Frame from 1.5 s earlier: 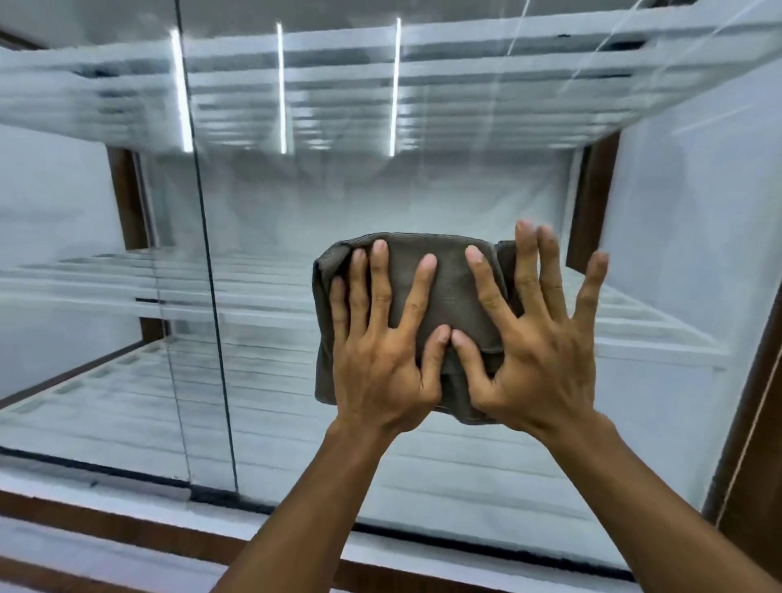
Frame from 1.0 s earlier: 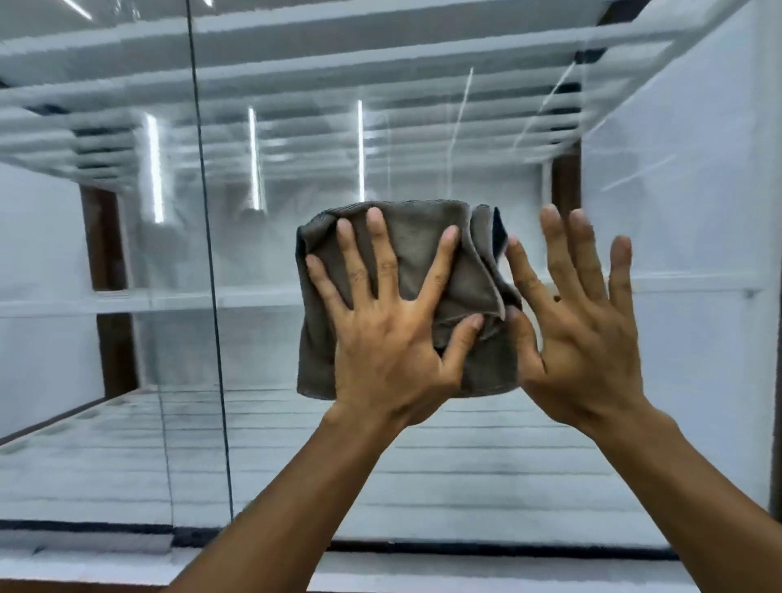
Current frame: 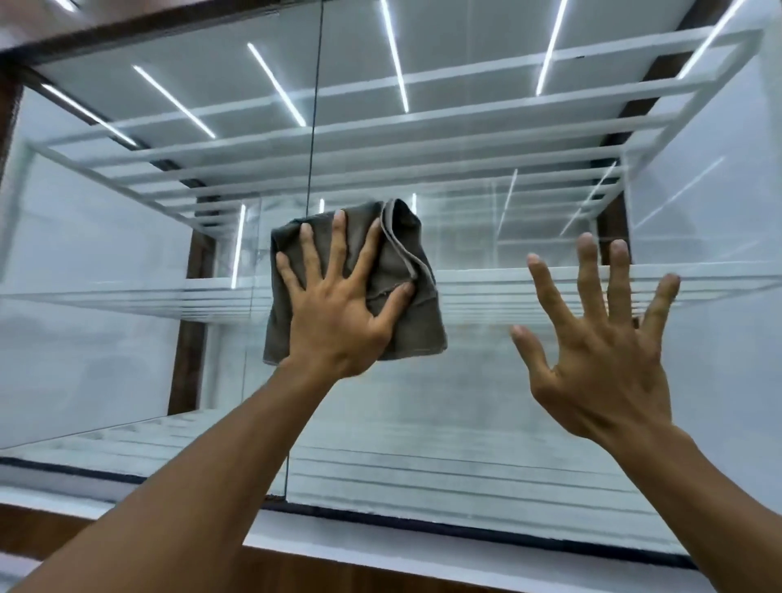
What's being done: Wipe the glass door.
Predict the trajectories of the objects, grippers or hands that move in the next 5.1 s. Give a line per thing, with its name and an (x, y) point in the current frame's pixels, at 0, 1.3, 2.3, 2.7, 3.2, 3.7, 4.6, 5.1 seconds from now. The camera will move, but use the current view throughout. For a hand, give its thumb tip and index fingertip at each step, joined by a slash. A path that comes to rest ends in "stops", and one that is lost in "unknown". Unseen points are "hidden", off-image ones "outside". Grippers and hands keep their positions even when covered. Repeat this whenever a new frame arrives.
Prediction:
gray cleaning cloth: (353, 284) (311, 355) (474, 434) (553, 428) (591, 468) (618, 473) (700, 451) (725, 418)
left hand: (406, 283)/(372, 219) (358, 355)/(326, 292) (546, 454)/(507, 365) (639, 460)/(598, 363) (676, 522)/(657, 413) (702, 528)/(686, 418) outside/(762, 379) outside/(765, 338)
right hand: (520, 325)/(543, 254) (442, 348)/(444, 285) (580, 432)/(579, 360) (692, 446)/(695, 368) (743, 455)/(752, 375) (770, 456)/(762, 377) outside outside

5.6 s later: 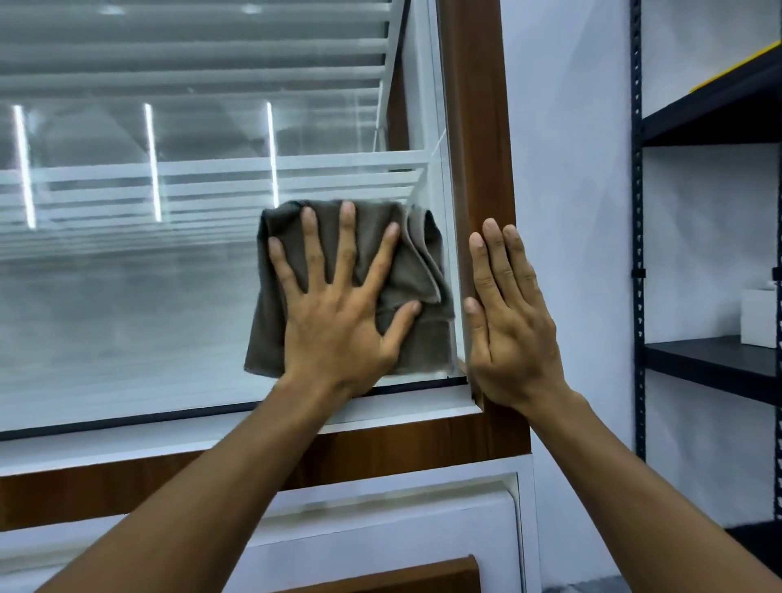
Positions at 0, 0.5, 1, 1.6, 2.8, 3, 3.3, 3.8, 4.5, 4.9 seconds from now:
gray cleaning cloth: (351, 290) (350, 316) (365, 302) (357, 67) outside outside outside outside outside outside
left hand: (415, 302)/(389, 227) (413, 334)/(401, 254) (428, 316)/(408, 238) (430, 69)/outside outside outside outside outside outside outside
right hand: (476, 294)/(483, 234) (475, 295)/(484, 235) (472, 295)/(482, 231) (451, 55)/outside outside outside outside outside outside outside

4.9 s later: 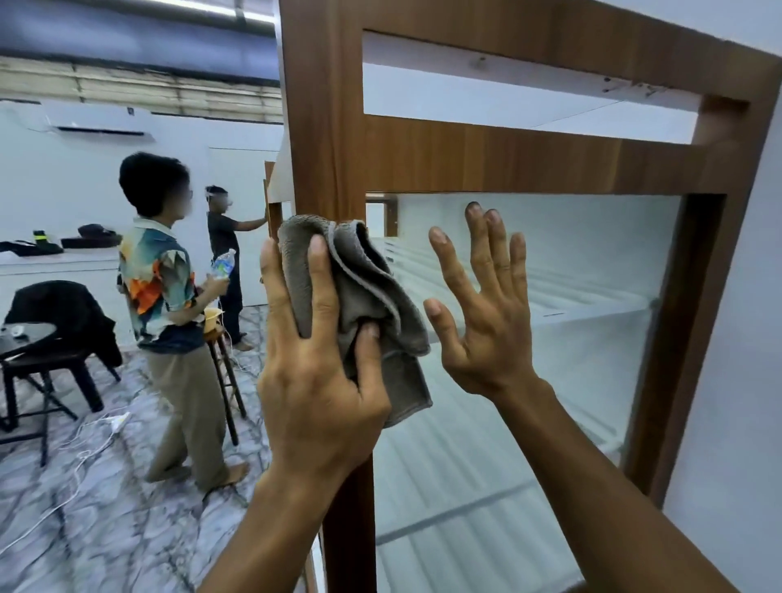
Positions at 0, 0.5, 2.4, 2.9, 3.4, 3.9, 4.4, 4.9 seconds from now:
gray cleaning cloth: (352, 320) (344, 351) (509, 282) (553, 273) (533, 272) (574, 277) (592, 271) (620, 270)
left hand: (365, 320)/(300, 235) (399, 328)/(366, 257) (549, 256)/(509, 204) unknown
right hand: (434, 283)/(446, 222) (442, 288)/(453, 228) (590, 257)/(603, 210) (522, 296)/(523, 221) (472, 267)/(492, 207) (514, 274)/(542, 215) (530, 277)/(557, 216) (555, 273)/(583, 213)

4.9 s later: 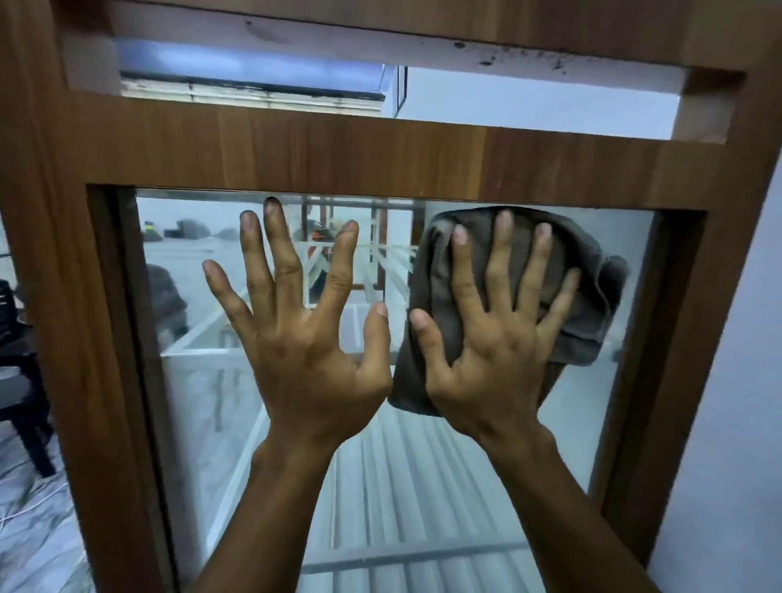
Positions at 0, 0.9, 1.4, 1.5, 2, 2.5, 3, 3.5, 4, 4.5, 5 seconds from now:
gray cleaning cloth: (507, 306) (567, 312) (602, 304) (581, 331) (552, 395) (571, 396) (549, 460) (538, 490) (555, 463) (500, 583) outside
left hand: (371, 294)/(337, 214) (433, 310)/(395, 234) (435, 312)/(394, 243) (434, 325)/(394, 257) (448, 372)/(433, 298) (449, 401)/(442, 331) (449, 414)/(441, 351) (439, 447)/(438, 388) (438, 504)/(436, 448) (426, 564)/(423, 499) outside/(418, 578)
right hand: (418, 301)/(464, 227) (480, 311)/(519, 234) (528, 289)/(591, 221) (496, 321)/(553, 253) (465, 386)/(510, 317) (498, 383)/(553, 319) (474, 448)/(518, 387) (462, 484)/(497, 425) (487, 446)/(544, 385) (433, 576)/(469, 518) outside/(496, 585)

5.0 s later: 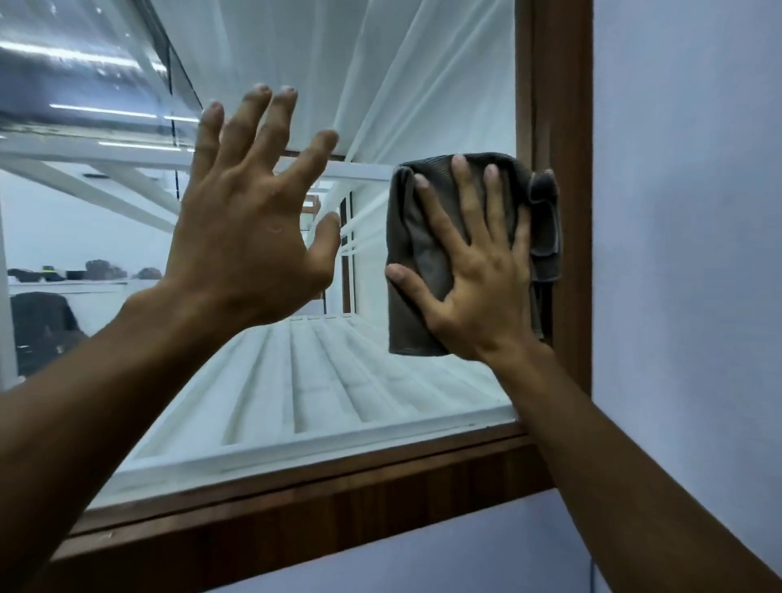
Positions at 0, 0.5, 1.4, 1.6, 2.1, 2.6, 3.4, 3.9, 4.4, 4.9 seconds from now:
gray cleaning cloth: (470, 254) (465, 351) (383, 347) (378, 348) (353, 342) (309, 333) (225, 284) (166, 266) (134, 253) (136, 246)
left hand: (332, 210)/(321, 123) (311, 301)/(306, 212) (318, 340)/(331, 272) (304, 325)/(306, 267) (309, 322)/(301, 250) (351, 341)/(338, 250) (300, 309)/(266, 204) (247, 296)/(217, 189) (223, 275)/(170, 168) (216, 276)/(179, 160)
right hand: (394, 259)/(429, 177) (383, 352)/(424, 270) (306, 351)/(338, 260) (348, 357)/(360, 270) (341, 342)/(359, 258) (377, 338)/(411, 243) (340, 301)/(353, 214) (354, 299)/(358, 217) (294, 266)/(294, 192) (299, 263)/(302, 183)

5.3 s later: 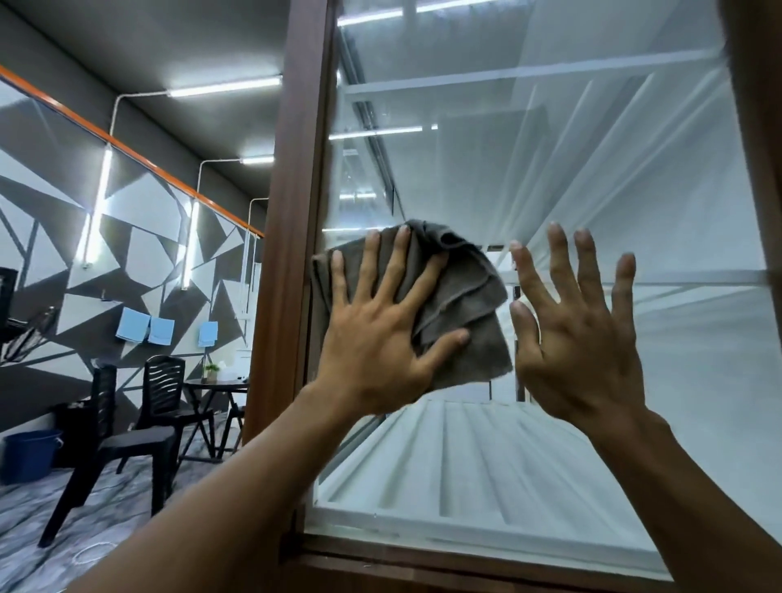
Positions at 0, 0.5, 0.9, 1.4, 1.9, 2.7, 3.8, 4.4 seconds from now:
gray cleaning cloth: (407, 309) (410, 290) (406, 252) (404, 141) (406, 117) (420, 59) (514, 26) (394, 62)
left hand: (457, 329)/(434, 248) (459, 309)/(437, 228) (456, 263)/(431, 188) (449, 137)/(416, 82) (442, 120)/(412, 67) (468, 51)/(432, 18) (553, 31)/outside (388, 39)/(387, 65)
right hand: (523, 300)/(526, 238) (518, 293)/(516, 233) (499, 229)/(493, 176) (505, 232)/(499, 175) (504, 139)/(507, 89) (520, 95)/(535, 46) outside (479, 82)/(474, 40)

